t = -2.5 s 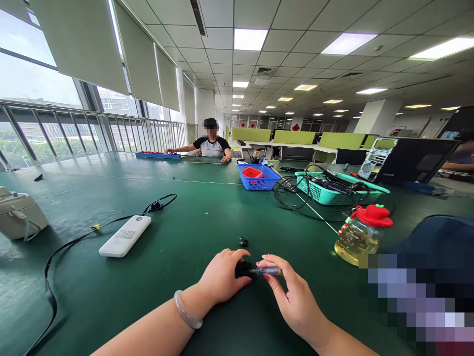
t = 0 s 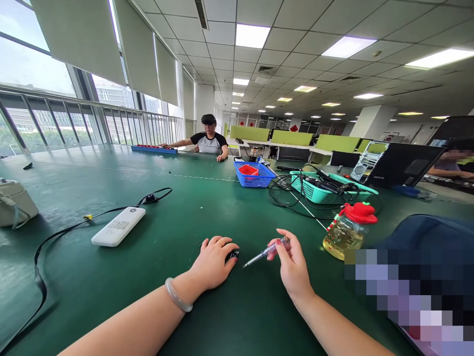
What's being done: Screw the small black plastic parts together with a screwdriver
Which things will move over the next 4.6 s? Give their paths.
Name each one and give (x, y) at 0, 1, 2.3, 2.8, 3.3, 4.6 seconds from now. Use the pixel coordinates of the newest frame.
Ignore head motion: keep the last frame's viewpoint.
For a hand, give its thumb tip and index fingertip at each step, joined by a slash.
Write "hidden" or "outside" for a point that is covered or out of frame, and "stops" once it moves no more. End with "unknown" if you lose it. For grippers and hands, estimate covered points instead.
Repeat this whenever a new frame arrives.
clear-handled screwdriver: (267, 252) (273, 263) (273, 268) stops
black plastic housing block: (229, 257) (207, 265) hidden (97, 267) (97, 267) (94, 259)
flat black plastic frame: hidden hidden (108, 247) (88, 246) hidden hidden
left hand: (235, 259)/(241, 250) (205, 264)/(212, 259) (110, 247)/(119, 242) (89, 246)/(99, 236) (94, 245)/(96, 245) (112, 250)/(105, 249)
right hand: (277, 240)/(276, 233) (264, 239)/(263, 234) stops

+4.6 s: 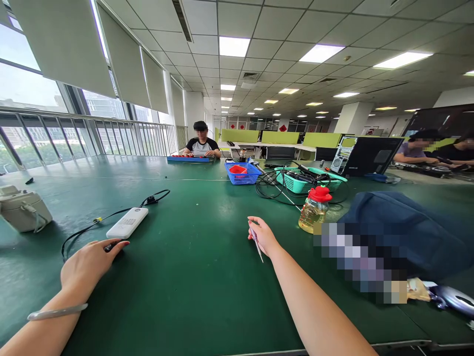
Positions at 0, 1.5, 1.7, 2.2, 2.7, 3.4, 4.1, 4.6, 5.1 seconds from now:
clear-handled screwdriver: (256, 243) (257, 244) (257, 244) (257, 243) (257, 244) (257, 245) (248, 237) (247, 239) (242, 227)
black plastic housing block: (113, 247) (119, 254) (119, 254) (119, 254) (121, 250) (119, 254) (214, 242) (224, 235) (222, 236)
flat black plastic frame: hidden hidden (92, 253) (97, 243) (117, 247) hidden hidden hidden hidden
left hand: (127, 238)/(119, 240) (106, 245)/(105, 241) (110, 245)/(106, 242) (105, 245)/(103, 234) (126, 247)/(120, 240) (125, 247)/(120, 240) (212, 242)/(220, 235) (224, 237)/(228, 224) (223, 240)/(226, 224)
right hand: (247, 221)/(247, 219) (247, 221)/(248, 219) (247, 222)/(247, 219) (247, 222)/(248, 219) (247, 222)/(248, 219) (247, 222)/(247, 219) (252, 217)/(252, 219) (242, 219)/(245, 227) (245, 216)/(244, 228)

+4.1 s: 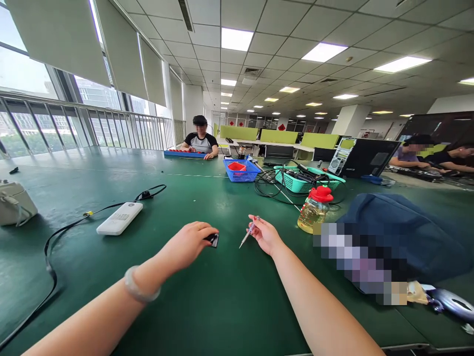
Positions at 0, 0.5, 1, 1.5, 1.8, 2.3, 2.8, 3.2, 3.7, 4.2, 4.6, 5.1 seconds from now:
clear-handled screwdriver: (247, 235) (246, 237) (241, 225) (233, 252) (231, 254) (230, 258) (231, 255) (231, 254) stops
black plastic housing block: (212, 239) (221, 233) stops
left hand: (209, 239)/(218, 232) (221, 234)/(226, 221) (221, 237)/(224, 221) (221, 238)/(224, 224) stops
right hand: (252, 215)/(251, 216) (241, 216)/(244, 224) (245, 214)/(243, 226) (221, 255)/(228, 255) (221, 251)/(225, 251) (219, 255)/(228, 258) (221, 255)/(228, 257) (222, 255)/(225, 254) (223, 251)/(227, 254) stops

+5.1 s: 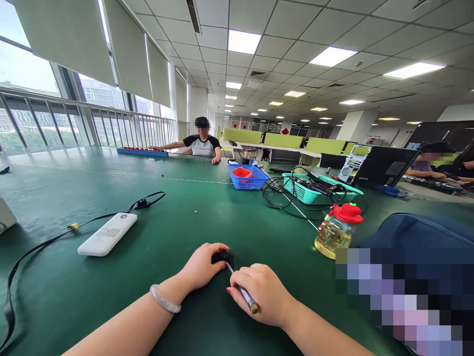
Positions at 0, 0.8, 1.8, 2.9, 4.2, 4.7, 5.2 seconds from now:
clear-handled screwdriver: (243, 291) (244, 290) (236, 296) (241, 292) (242, 287) (246, 276) (259, 257)
right hand: (232, 287)/(235, 291) (233, 287)/(236, 290) (220, 322)/(227, 292) (232, 289)/(234, 292) (235, 283)/(236, 289) (241, 270)/(238, 277) (262, 242)/(258, 260)

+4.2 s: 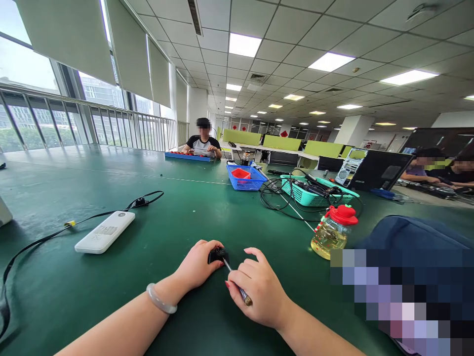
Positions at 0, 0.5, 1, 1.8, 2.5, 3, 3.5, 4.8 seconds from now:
clear-handled screwdriver: (238, 284) (242, 273) (256, 255) (247, 273) (249, 271) (254, 264) (258, 267) (252, 256)
left hand: (218, 261)/(224, 250) (220, 261)/(225, 246) (220, 264)/(227, 251) (222, 265)/(227, 252) (226, 269)/(229, 252) (227, 269)/(230, 254) (223, 256)/(229, 244) (227, 265)/(229, 245)
right hand: (232, 279)/(232, 285) (238, 267)/(235, 274) (259, 240)/(254, 258) (241, 261)/(243, 279) (244, 262)/(241, 277) (251, 253)/(246, 268) (255, 272)/(251, 274) (246, 249)/(246, 258)

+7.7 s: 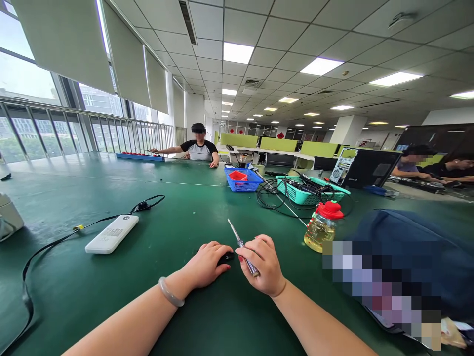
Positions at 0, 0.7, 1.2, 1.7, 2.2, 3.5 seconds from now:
black plastic housing block: (225, 258) (222, 264) (142, 274) (103, 277) (103, 277) (105, 271)
flat black plastic frame: hidden hidden hidden (97, 249) (99, 261) hidden
left hand: (228, 268)/(232, 255) (223, 267)/(230, 260) (147, 273)/(152, 266) (97, 251)/(102, 243) (102, 259)/(106, 252) (111, 266)/(108, 262)
right hand: (244, 256)/(236, 253) (246, 245)/(241, 246) (246, 247)/(241, 247) (247, 245)/(241, 245) (245, 246)/(239, 247) (245, 248)/(239, 248)

